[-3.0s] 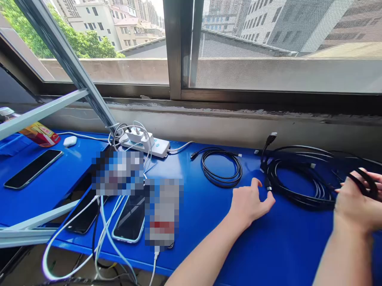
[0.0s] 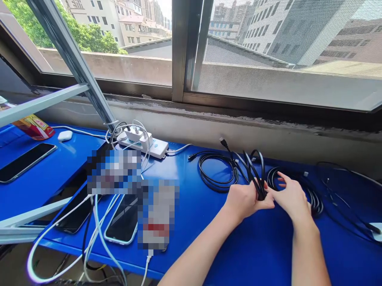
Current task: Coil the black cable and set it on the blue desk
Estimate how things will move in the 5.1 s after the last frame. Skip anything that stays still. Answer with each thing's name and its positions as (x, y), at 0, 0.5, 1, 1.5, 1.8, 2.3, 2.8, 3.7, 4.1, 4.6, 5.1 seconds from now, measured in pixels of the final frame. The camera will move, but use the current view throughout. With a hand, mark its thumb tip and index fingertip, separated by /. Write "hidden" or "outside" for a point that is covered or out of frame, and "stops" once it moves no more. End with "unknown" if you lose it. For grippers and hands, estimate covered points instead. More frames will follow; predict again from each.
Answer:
black HDMI cable: (254, 173) (263, 176) (265, 178) (261, 181) (291, 163) (357, 155) (341, 148) hidden hidden hidden hidden
left hand: (269, 195)/(262, 185) (275, 200)/(268, 192) (278, 207)/(271, 197) (266, 199)/(266, 200) (303, 184)/(299, 182) unknown
right hand: (261, 179)/(270, 175) (283, 169)/(278, 164) (283, 166)/(270, 165) (271, 175)/(252, 168) (329, 160)/(298, 133) (342, 212)/(305, 135) (351, 149)/(323, 103) unknown

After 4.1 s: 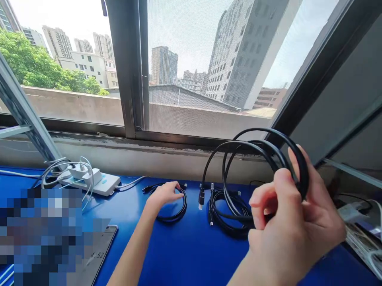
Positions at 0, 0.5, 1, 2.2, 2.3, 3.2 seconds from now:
black HDMI cable: (260, 171) (233, 207) (164, 196) (181, 171) (184, 174) (159, 199)
left hand: (179, 196)/(179, 192) (217, 212)/(216, 211) (185, 205)/(179, 202) (95, 176)/(101, 222) (120, 177)/(118, 217) (171, 201)/(195, 171)
right hand: (277, 164)/(286, 147) (238, 173)/(237, 137) (197, 202)/(188, 173) (233, 155)/(231, 183) (230, 157)/(225, 181) (167, 179)/(166, 209)

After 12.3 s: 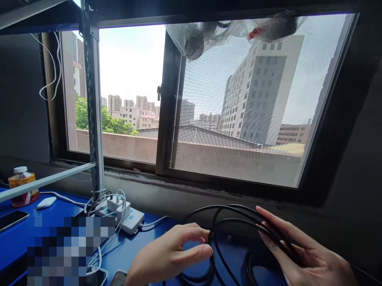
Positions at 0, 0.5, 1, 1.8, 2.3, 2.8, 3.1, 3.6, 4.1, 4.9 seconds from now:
black HDMI cable: hidden (252, 228) (231, 231) (217, 252) (258, 242) (252, 236) (238, 210) (217, 217) (215, 225) (192, 218)
left hand: (216, 244)/(218, 246) (226, 221)/(211, 193) (205, 206)/(204, 217) (204, 197)/(200, 216) (221, 210)/(224, 238) (236, 224)/(239, 234) (219, 202)/(218, 219) (204, 197)/(199, 199) (209, 207)/(200, 200) (186, 197)/(178, 214)

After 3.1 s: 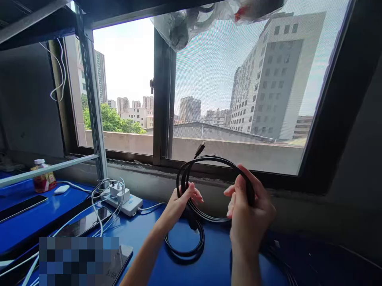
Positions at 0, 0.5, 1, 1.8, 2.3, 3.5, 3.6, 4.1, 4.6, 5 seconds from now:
black HDMI cable: (214, 188) (196, 195) (192, 201) (171, 195) (156, 202) (173, 217) (176, 215) (188, 214) (186, 216) (188, 223)
left hand: (196, 180)/(200, 199) (183, 177)/(184, 182) (186, 185)/(185, 183) (161, 174)/(159, 192) (154, 182)/(150, 198) (168, 189)/(157, 202) (172, 185)/(160, 200) (177, 200)/(173, 203) unknown
right hand: (238, 173)/(235, 166) (197, 182)/(204, 168) (201, 179)/(198, 174) (190, 178)/(196, 163) (171, 185)/(175, 174) (171, 197)/(179, 207) (174, 194)/(183, 180) (190, 180)/(202, 181) (197, 201)/(195, 192) (199, 213)/(195, 200)

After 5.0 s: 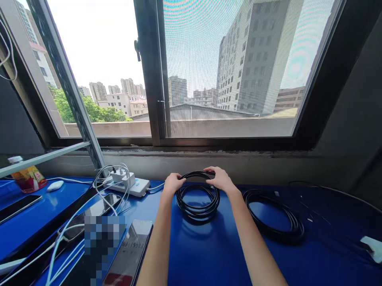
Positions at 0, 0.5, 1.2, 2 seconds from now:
black HDMI cable: (198, 193) (197, 201) (200, 201) (202, 203)
right hand: (207, 182)/(202, 172) (203, 183)/(206, 182) (199, 182)/(199, 182) (200, 184)/(200, 186)

